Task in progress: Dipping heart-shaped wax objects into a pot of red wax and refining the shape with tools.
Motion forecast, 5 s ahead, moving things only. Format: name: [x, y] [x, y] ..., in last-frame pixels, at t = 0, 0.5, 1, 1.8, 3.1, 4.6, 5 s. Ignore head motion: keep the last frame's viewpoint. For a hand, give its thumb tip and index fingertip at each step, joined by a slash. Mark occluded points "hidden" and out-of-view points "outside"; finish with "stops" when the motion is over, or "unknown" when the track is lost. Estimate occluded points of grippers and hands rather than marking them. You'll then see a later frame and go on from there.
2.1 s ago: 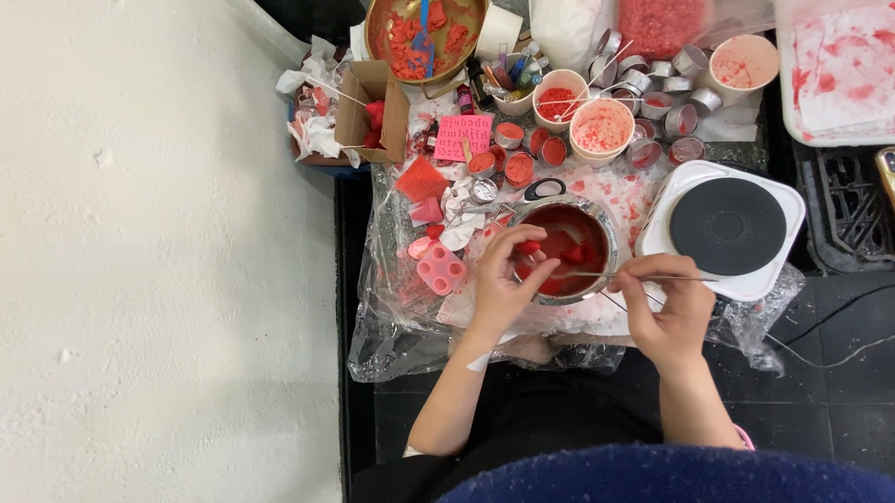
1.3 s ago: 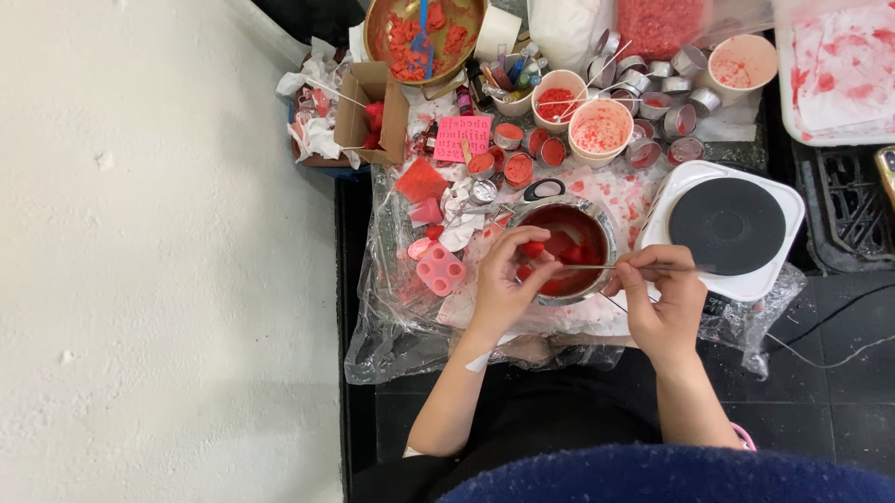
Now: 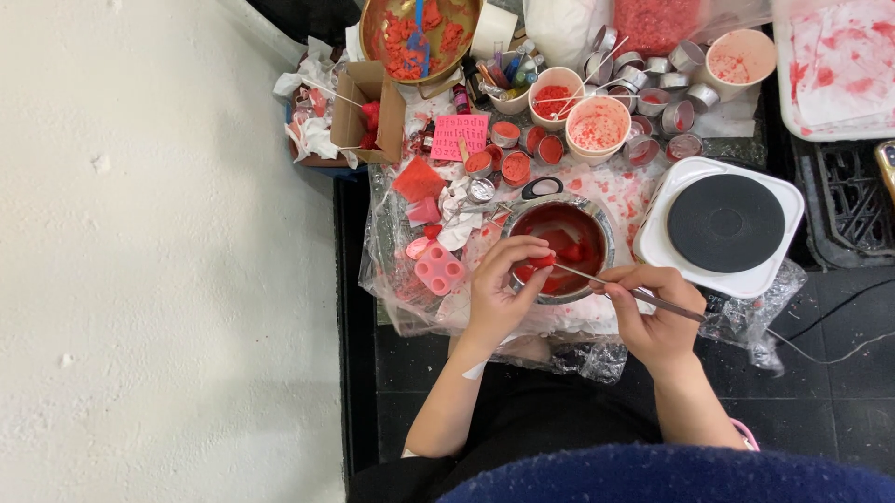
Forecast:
thin metal sculpting tool: [631, 292] [630, 288] [630, 287] [654, 296] [607, 260] [614, 254] [646, 289]
left hand: [547, 270]/[544, 250] [555, 275]/[554, 260] [557, 278]/[556, 263] [538, 265]/[534, 234] [534, 261]/[536, 246] [547, 267]/[548, 242] [547, 266]/[544, 244]
right hand: [609, 279]/[627, 282] [605, 277]/[618, 278] [601, 278]/[613, 276] [637, 285]/[645, 288] [562, 267]/[577, 252] [595, 259]/[587, 240] [660, 283]/[622, 282]

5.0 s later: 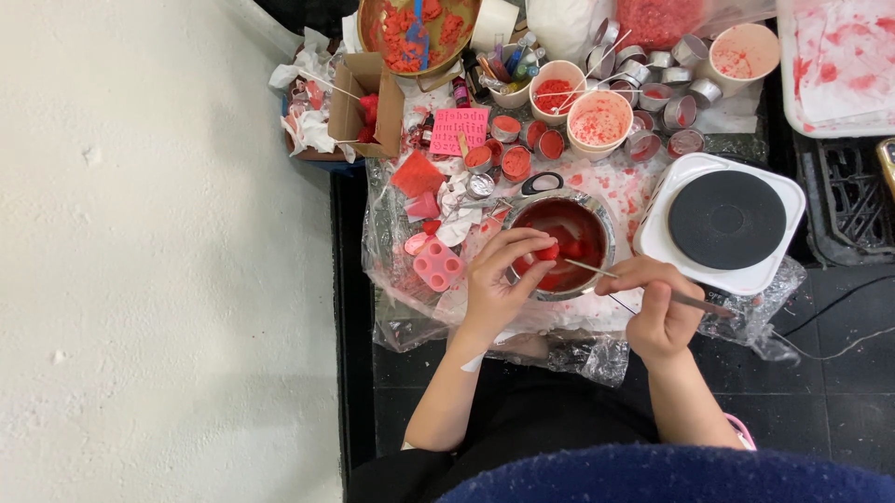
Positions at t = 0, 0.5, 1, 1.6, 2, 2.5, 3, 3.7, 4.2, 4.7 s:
red wax heart: [547, 251] [549, 259] [549, 267] [552, 270] [556, 273] [520, 255] [538, 257] [542, 257] [515, 238] [525, 239]
thin metal sculpting tool: [649, 286] [641, 287] [644, 267] [646, 264] [648, 259] [723, 240] [624, 258] [625, 270] [619, 263] [600, 285]
left hand: [549, 263]/[547, 240] [554, 268]/[549, 245] [558, 284]/[557, 246] [561, 287]/[561, 253] [566, 290]/[565, 259] [529, 267]/[528, 242] [542, 267]/[548, 247] [545, 268]/[550, 248] [506, 238]/[517, 228] [504, 233]/[528, 227]
right hand: [663, 281]/[625, 279] [627, 275]/[607, 282] [606, 265]/[616, 265] [606, 262]/[616, 265] [608, 260]/[615, 262] [686, 227]/[701, 232] [616, 252]/[598, 244] [598, 245]/[590, 232] [617, 259]/[617, 256] [597, 283]/[605, 280]

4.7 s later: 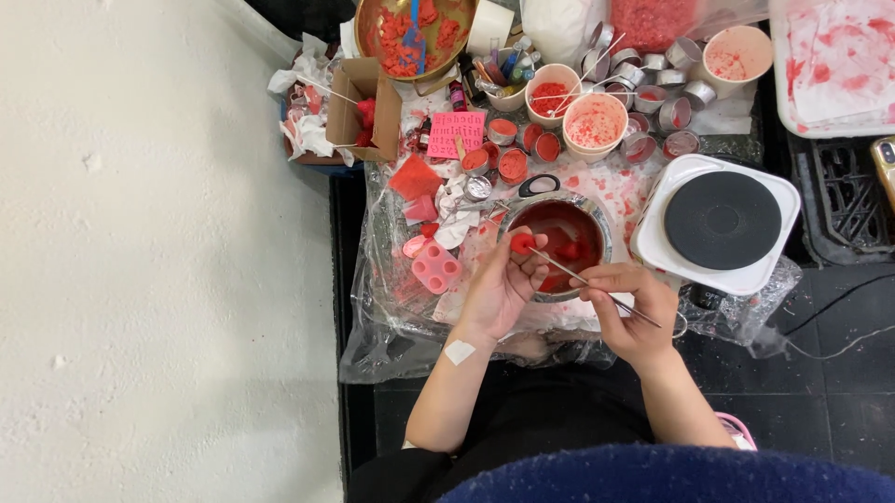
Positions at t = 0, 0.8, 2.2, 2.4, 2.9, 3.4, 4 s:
red wax heart: [522, 243] [531, 246] [468, 219] [482, 214] [498, 214] [491, 212] [509, 225]
thin metal sculpting tool: [596, 288] [596, 289] [522, 285] stops
white candle wick with metal tab: [580, 95] [580, 95] [580, 95] [576, 101] [620, 61] [586, 142] [550, 228]
left hand: [501, 237]/[524, 231] [514, 242]/[532, 232] [451, 220]/[473, 212] [462, 217]/[484, 207] [477, 217]/[498, 205] [475, 221]/[487, 200] [507, 245]/[496, 217]
right hand: [593, 286]/[600, 283] [583, 281]/[590, 279] [600, 140]/[615, 113] [611, 94]/[623, 88] [635, 55]/[638, 58] [572, 164]/[564, 153] [531, 231]/[532, 207]

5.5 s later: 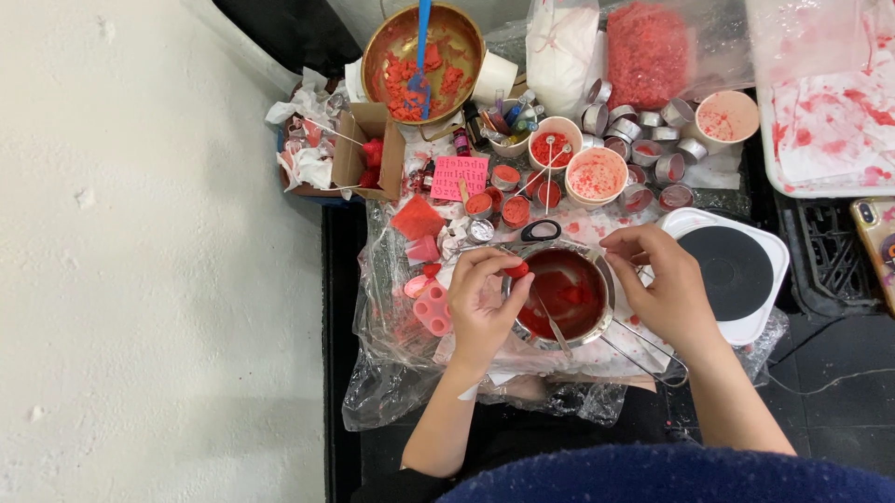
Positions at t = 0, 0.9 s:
red wax heart: [516, 270] [484, 277]
white candle wick with metal tab: [601, 251] [587, 283]
left hand: [528, 278]/[514, 259] [497, 286]/[485, 267]
right hand: [610, 259]/[609, 242] [572, 289]/[571, 280]

